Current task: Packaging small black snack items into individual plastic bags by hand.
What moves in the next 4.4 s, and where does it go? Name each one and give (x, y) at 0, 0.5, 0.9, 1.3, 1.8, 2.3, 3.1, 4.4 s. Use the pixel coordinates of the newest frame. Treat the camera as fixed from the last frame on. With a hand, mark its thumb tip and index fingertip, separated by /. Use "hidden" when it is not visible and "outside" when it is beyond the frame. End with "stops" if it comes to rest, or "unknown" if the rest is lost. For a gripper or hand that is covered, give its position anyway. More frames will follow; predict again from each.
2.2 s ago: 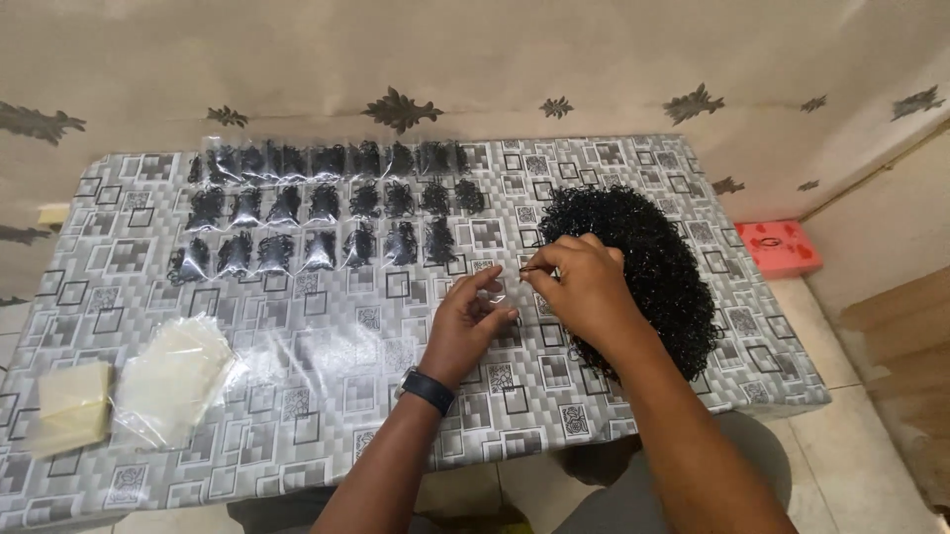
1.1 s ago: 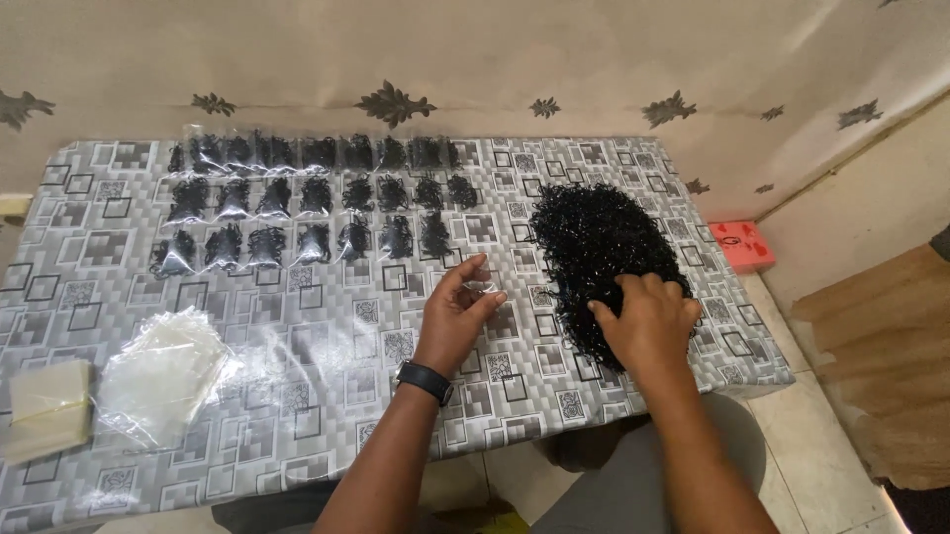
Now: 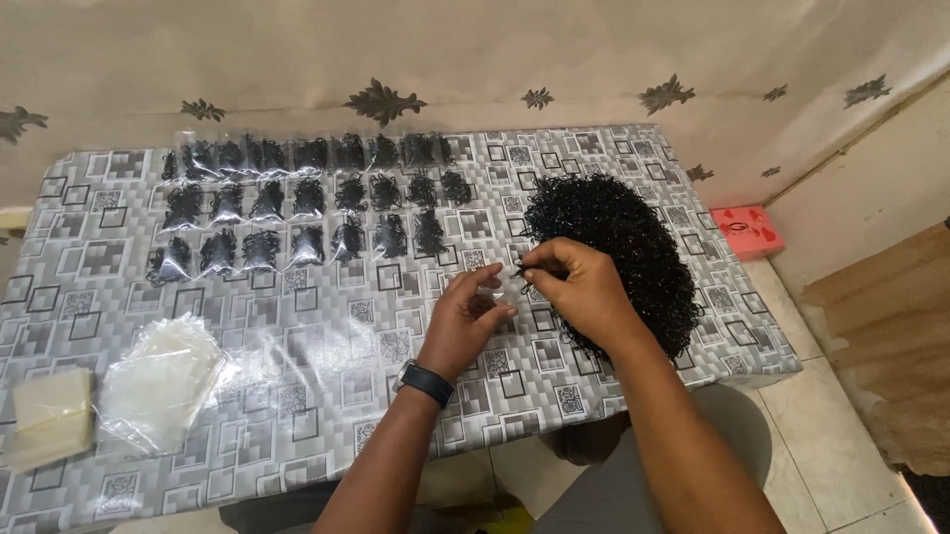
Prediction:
left hand: (517, 314)/(501, 265) (518, 320)/(506, 267) (517, 320)/(504, 265) (520, 323)/(508, 265) (517, 321)/(507, 264) (517, 315)/(499, 260) (517, 313)/(465, 235) (512, 319)/(474, 243)
right hand: (528, 276)/(521, 260) (535, 278)/(522, 260) (529, 280)/(521, 262) (533, 283)/(518, 259) (540, 274)/(519, 259) (559, 267)/(544, 253) (512, 331)/(509, 306) (553, 312)/(564, 291)

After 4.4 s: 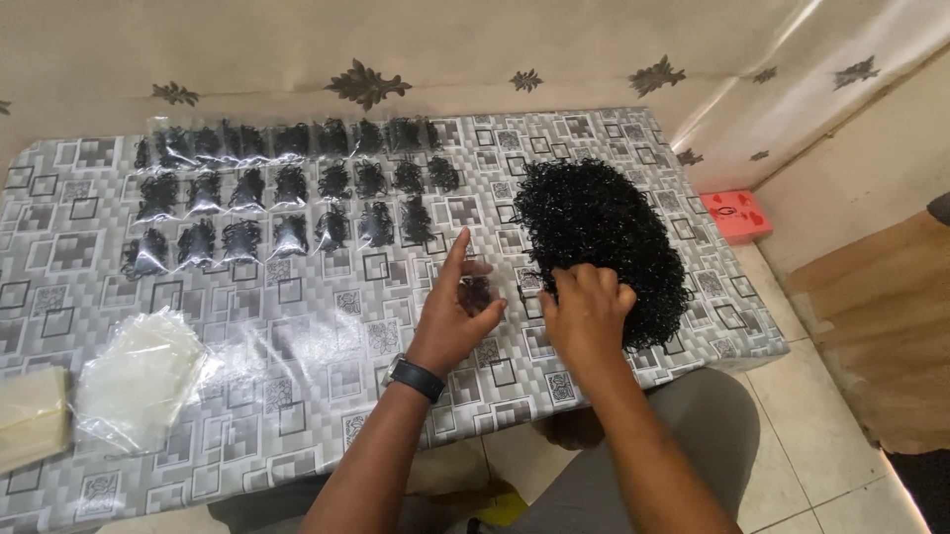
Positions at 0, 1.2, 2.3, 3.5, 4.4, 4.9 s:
small clear plastic bag of black snacks: (477, 291) (489, 294) (489, 290) (491, 290) (491, 283) (501, 287)
left hand: (502, 307)/(463, 230) (506, 315)/(494, 249) (506, 310)/(490, 247) (506, 315)/(495, 247) (498, 302)/(488, 265) (504, 311)/(497, 267)
right hand: (544, 298)/(555, 277) (530, 261)/(520, 250) (576, 262)/(568, 248) (522, 271)/(511, 251) (552, 264)/(549, 249) (522, 256)/(509, 247)

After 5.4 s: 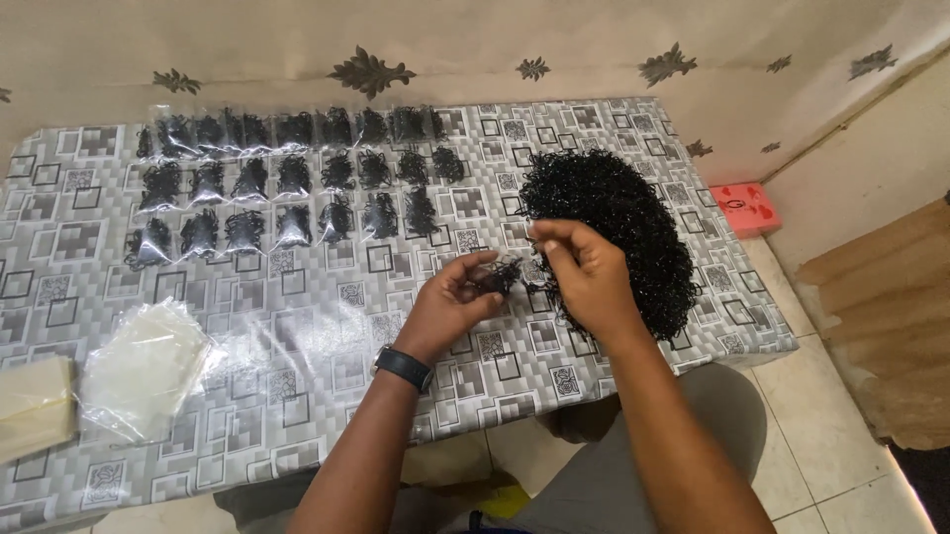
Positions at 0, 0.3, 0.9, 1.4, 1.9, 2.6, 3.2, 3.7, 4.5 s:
small clear plastic bag of black snacks: (496, 277) (472, 266) (482, 276) (498, 286) (486, 277) (486, 270) (480, 273) (482, 281) (499, 288)
left hand: (506, 303)/(496, 257) (485, 270)/(486, 270) (495, 288)/(490, 272) (509, 301)/(509, 279) (498, 290)/(495, 271) (499, 282)/(488, 274) (487, 283)/(482, 254) (488, 291)/(489, 272) (503, 307)/(507, 276)
right hand: (549, 246)/(531, 227) (529, 298)/(526, 284) (549, 273)/(541, 267) (520, 267)/(510, 261) (588, 327)/(560, 311) (614, 469)/(590, 454) (547, 310)/(543, 295) (535, 295)/(527, 288) (525, 265)/(509, 255)

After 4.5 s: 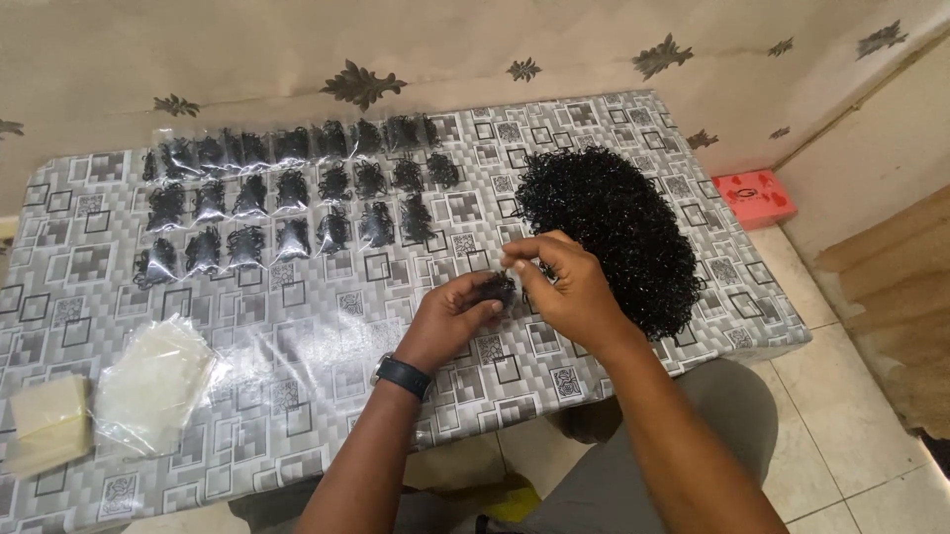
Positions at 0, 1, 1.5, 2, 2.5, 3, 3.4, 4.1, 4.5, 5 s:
small clear plastic bag of black snacks: (497, 289) (494, 288) (479, 277) (464, 277) (477, 279) (488, 286) (487, 287) (476, 273) (478, 240) (456, 213)
left hand: (501, 308)/(505, 277) (501, 306)/(502, 274) (483, 283)/(478, 255) (469, 281)/(461, 257) (483, 293)/(484, 266) (492, 308)/(496, 272) (495, 305)/(497, 270) (474, 278)/(478, 262) (442, 271)/(415, 236) (439, 269)/(417, 237)
right hand: (519, 266)/(502, 256) (512, 272)/(491, 257) (512, 275)/(504, 255) (519, 284)/(511, 280) (528, 278)/(520, 270) (498, 265)/(482, 257) (517, 274)/(486, 256) (482, 290)/(488, 265) (496, 248)/(497, 241) (471, 229)/(475, 212)

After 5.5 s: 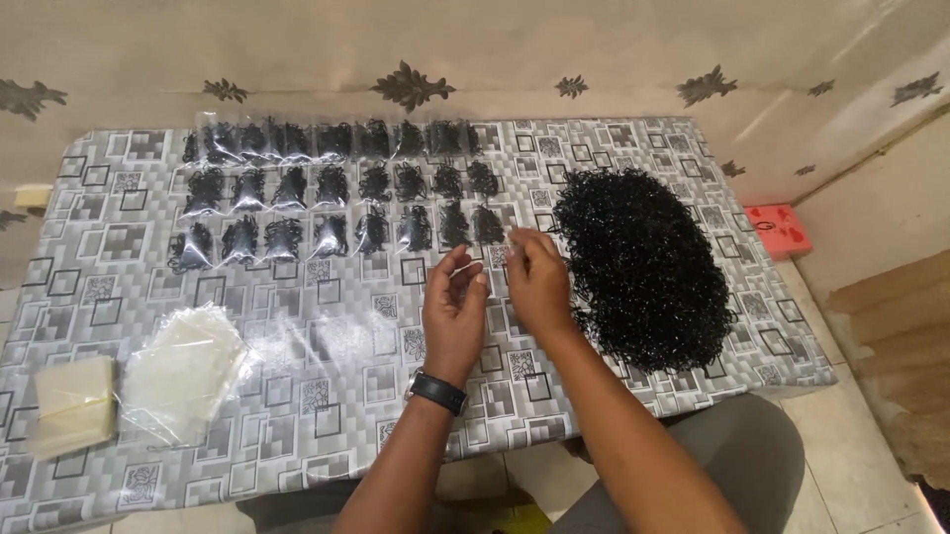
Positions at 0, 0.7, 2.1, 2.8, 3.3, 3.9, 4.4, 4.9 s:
left hand: (481, 280)/(461, 247) (496, 285)/(489, 258) (809, 399)/(822, 386) (587, 336)/(596, 333) outside (227, 410)/(191, 372) (268, 371)/(204, 310) (227, 347)/(210, 341)
right hand: (509, 254)/(503, 239) (649, 252)/(656, 236) (643, 258)/(641, 243) (650, 251)/(650, 243) (632, 265)/(638, 255) (521, 342)/(511, 322) (525, 334)/(522, 324) (527, 330)/(524, 321)

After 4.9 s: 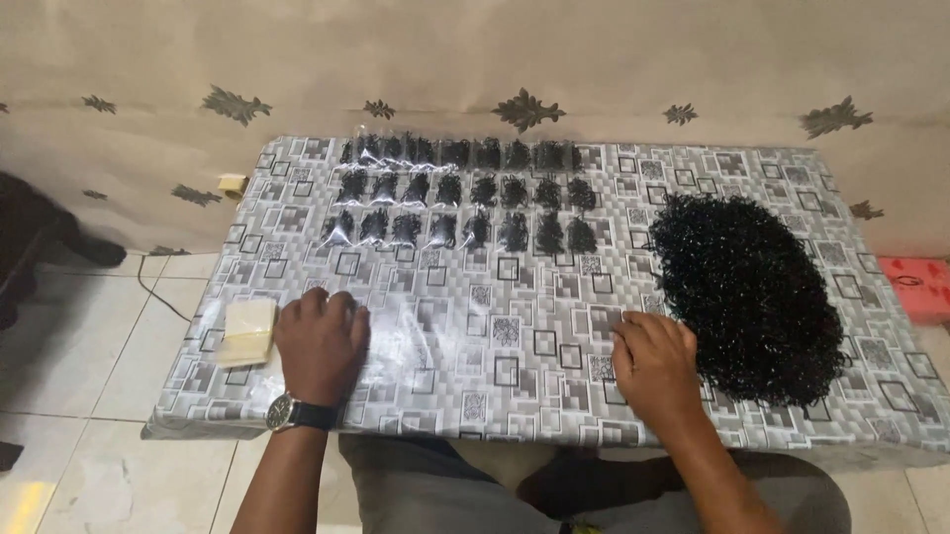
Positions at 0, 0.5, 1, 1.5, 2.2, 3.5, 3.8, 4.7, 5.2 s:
small empty clear plastic bag: hidden hidden hidden (290, 306) (602, 319) (604, 314) (613, 322) (546, 272) (545, 274)
left hand: (362, 311)/(350, 305) (372, 306)/(338, 279) (325, 362)/(312, 342) (289, 316)/(285, 306) (593, 314)/(591, 329) (608, 345)/(604, 282) (616, 347)/(626, 294) (567, 290)/(547, 244) (564, 293)/(542, 248)
right hand: (617, 337)/(614, 329) (621, 339)/(614, 325) (620, 334)/(615, 322) (619, 337)/(614, 324) (614, 318)/(623, 306) (638, 321)/(617, 312) (629, 333)/(610, 316) (786, 270)/(784, 257) (789, 290)/(787, 288)

